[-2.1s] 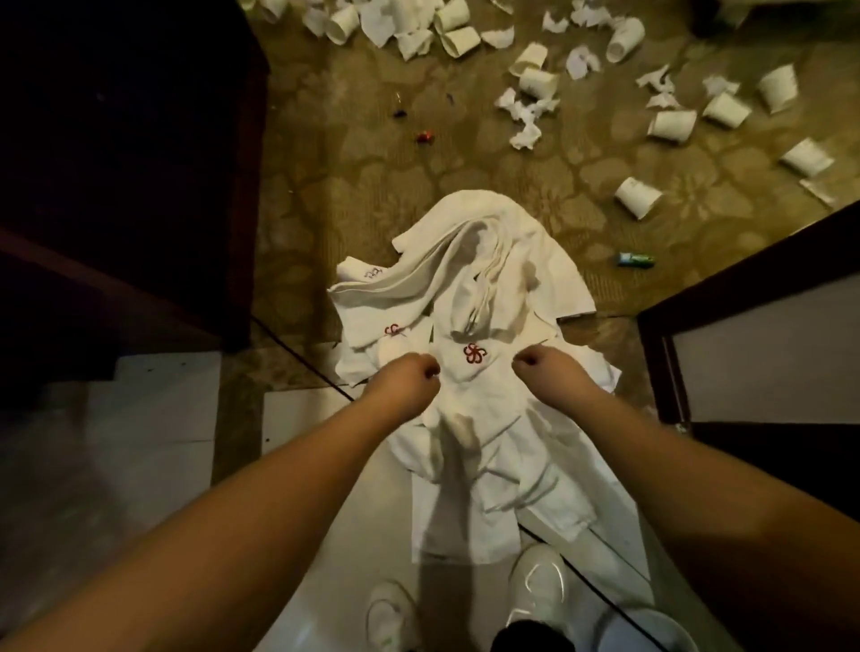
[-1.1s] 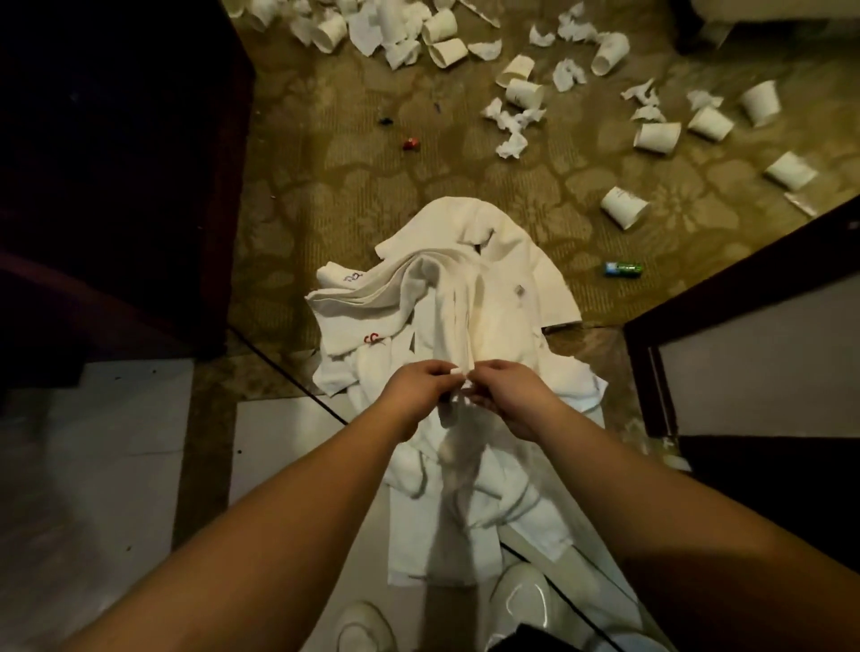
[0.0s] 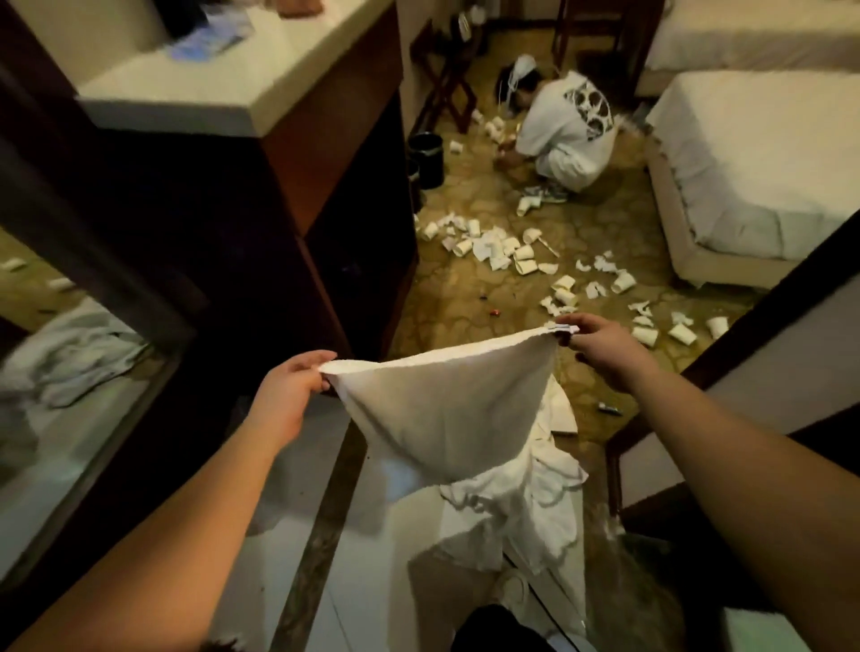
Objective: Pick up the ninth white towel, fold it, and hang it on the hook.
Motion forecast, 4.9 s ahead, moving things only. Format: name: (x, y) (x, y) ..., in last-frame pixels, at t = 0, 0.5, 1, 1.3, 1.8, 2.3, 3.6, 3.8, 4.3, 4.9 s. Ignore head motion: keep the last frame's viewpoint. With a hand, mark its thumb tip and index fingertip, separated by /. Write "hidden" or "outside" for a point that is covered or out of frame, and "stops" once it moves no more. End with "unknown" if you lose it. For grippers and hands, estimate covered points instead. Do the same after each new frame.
white towel with red flower: (447, 407) (299, 569) outside outside hidden hidden hidden hidden hidden hidden
left hand: (320, 386)/(338, 363) (69, 526)/(49, 560) unknown
right hand: (568, 341)/(555, 325) (536, 415)/(519, 401) outside outside unknown

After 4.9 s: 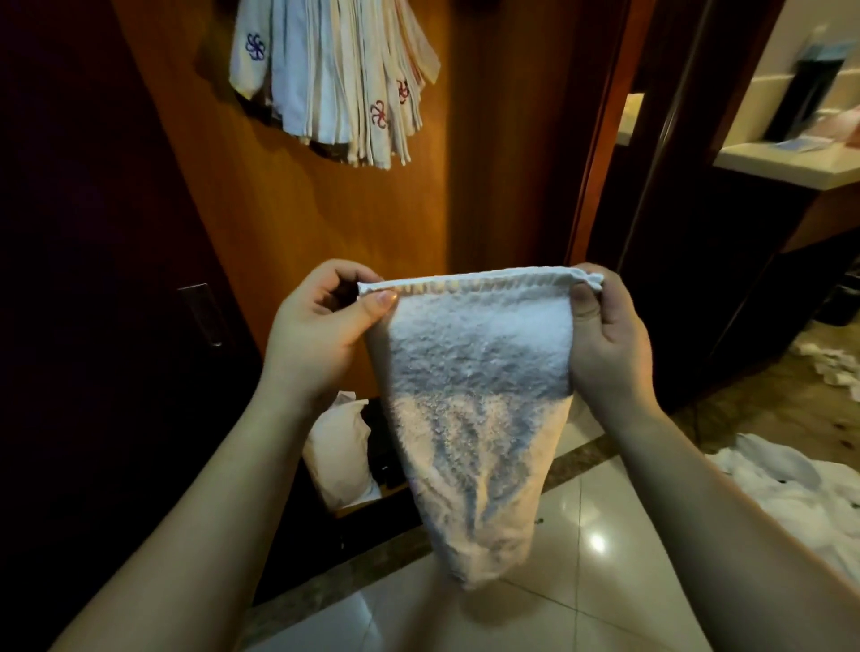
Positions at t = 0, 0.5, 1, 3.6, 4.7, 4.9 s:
white towel with red flower: (480, 417) (468, 439) (451, 442) (503, 496) (489, 499) (491, 477)
left hand: (387, 295)/(383, 286) (380, 305)/(398, 297) (374, 347)/(397, 340) (494, 395)/(455, 347) (499, 434)/(490, 401) (478, 386)/(482, 372)
right hand: (577, 276)/(564, 274) (547, 281)/(541, 271) (527, 363)/(491, 343) (505, 369)/(489, 358) (512, 366)/(518, 354) (558, 312)/(497, 326)

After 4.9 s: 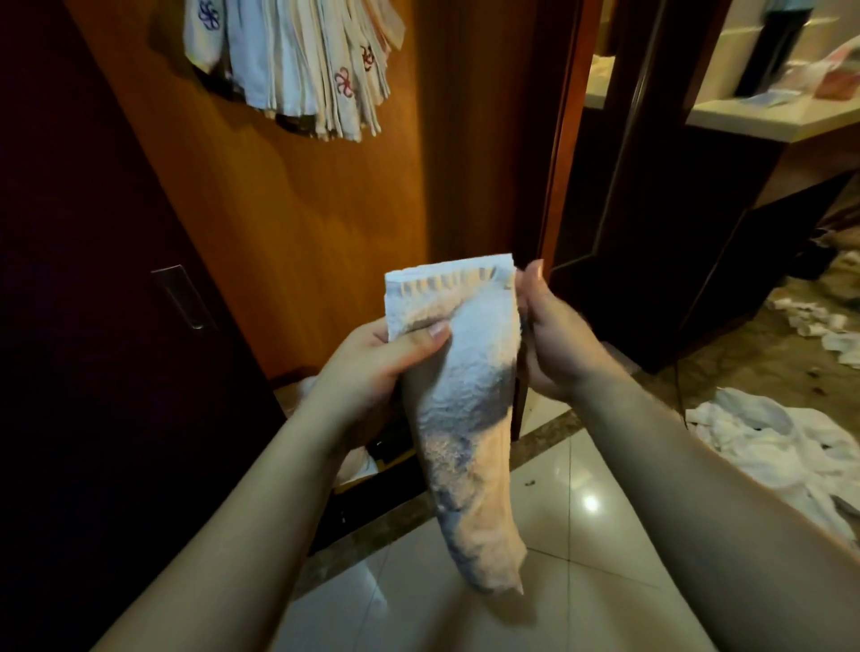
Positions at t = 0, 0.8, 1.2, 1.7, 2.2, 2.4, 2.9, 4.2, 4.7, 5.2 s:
white towel with red flower: (465, 419) (434, 368) (447, 383) (469, 400) (471, 313) (470, 280) (468, 237) (510, 244) (488, 250) (494, 263)
left hand: (447, 336)/(453, 324) (392, 200)/(386, 211) (377, 205)/(360, 217) (377, 235)/(362, 250) (384, 283)/(394, 292) (453, 308)/(443, 294) (452, 270)/(451, 274) (337, 325)/(339, 312) (299, 291)/(293, 270) (309, 321)/(322, 308)
right hand: (520, 260)/(465, 279) (455, 428)/(432, 409) (468, 419)/(451, 408) (471, 389)/(439, 390) (479, 249)/(457, 258) (475, 213)/(456, 229) (470, 164)/(452, 203) (577, 184)/(567, 205) (577, 204)/(588, 206) (591, 212)/(598, 215)

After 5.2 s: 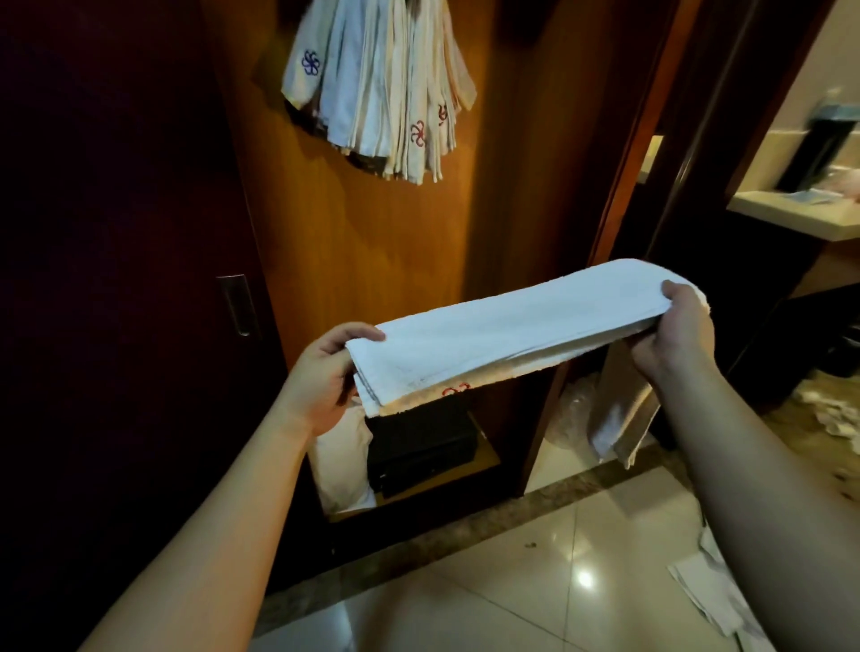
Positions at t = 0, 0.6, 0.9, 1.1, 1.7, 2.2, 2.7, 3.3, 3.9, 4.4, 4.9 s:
white towel with red flower: (551, 320) (550, 319) (549, 320) (556, 319) (570, 283) (580, 233) (628, 183) (540, 130) outside outside outside
left hand: (365, 348)/(385, 339) (362, 379)/(359, 372) (360, 386)/(368, 374) (385, 398)/(384, 393) (457, 466)/(448, 446) (571, 326)/(579, 328) (561, 226)/(576, 218) (482, 127)/(493, 153) outside outside outside
right hand: (648, 286)/(653, 289) (625, 310)/(634, 293) (648, 274)/(628, 279) (647, 268)/(633, 274) (616, 243)/(607, 253) (583, 196)/(572, 216) (634, 162)/(622, 175) (585, 152)/(561, 188) outside/(492, 42) outside outside

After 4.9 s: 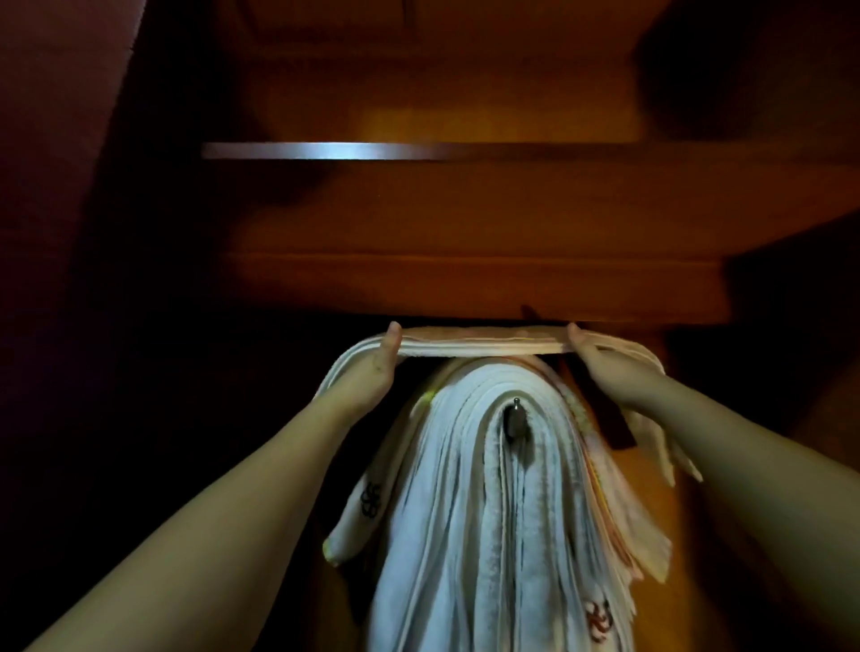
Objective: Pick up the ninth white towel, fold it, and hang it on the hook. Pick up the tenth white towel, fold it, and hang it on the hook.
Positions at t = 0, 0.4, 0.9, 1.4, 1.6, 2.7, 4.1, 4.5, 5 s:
left hand: (403, 314)/(410, 340) (395, 305)/(409, 343) (393, 356)/(423, 385) (373, 439)/(401, 474) (374, 479)/(389, 488) unknown
right hand: (567, 319)/(566, 348) (546, 322)/(535, 347) (578, 357)/(567, 380) (602, 460)/(601, 478) (610, 493)/(617, 526) unknown

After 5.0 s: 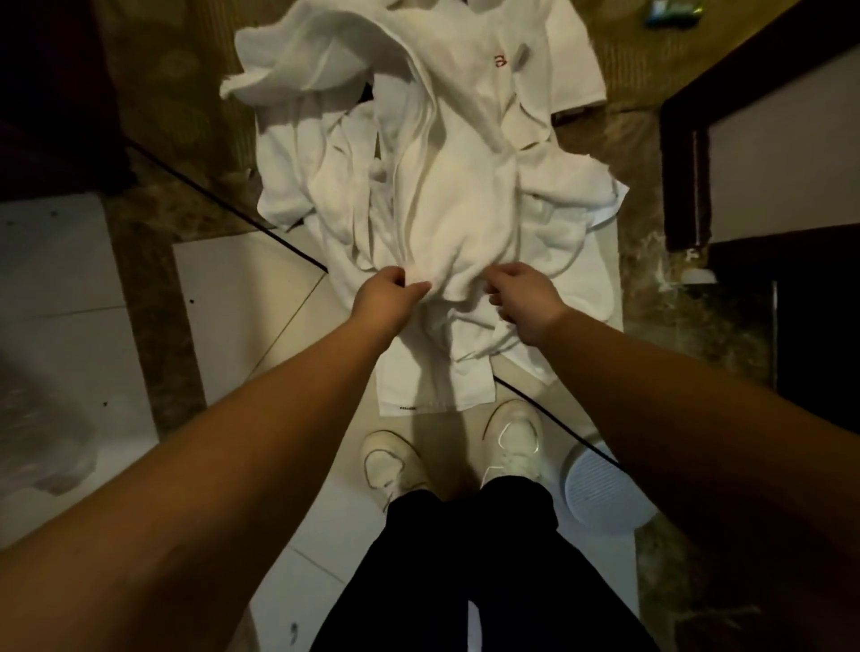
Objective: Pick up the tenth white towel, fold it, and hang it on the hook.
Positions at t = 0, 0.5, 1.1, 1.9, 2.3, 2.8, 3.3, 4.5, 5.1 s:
white towel with dark emblem: (454, 182) (430, 180) hidden hidden hidden hidden hidden hidden hidden
left hand: (428, 283)/(412, 287) (424, 303)/(436, 299) unknown
right hand: (484, 269)/(483, 279) (425, 398)/(460, 276) unknown

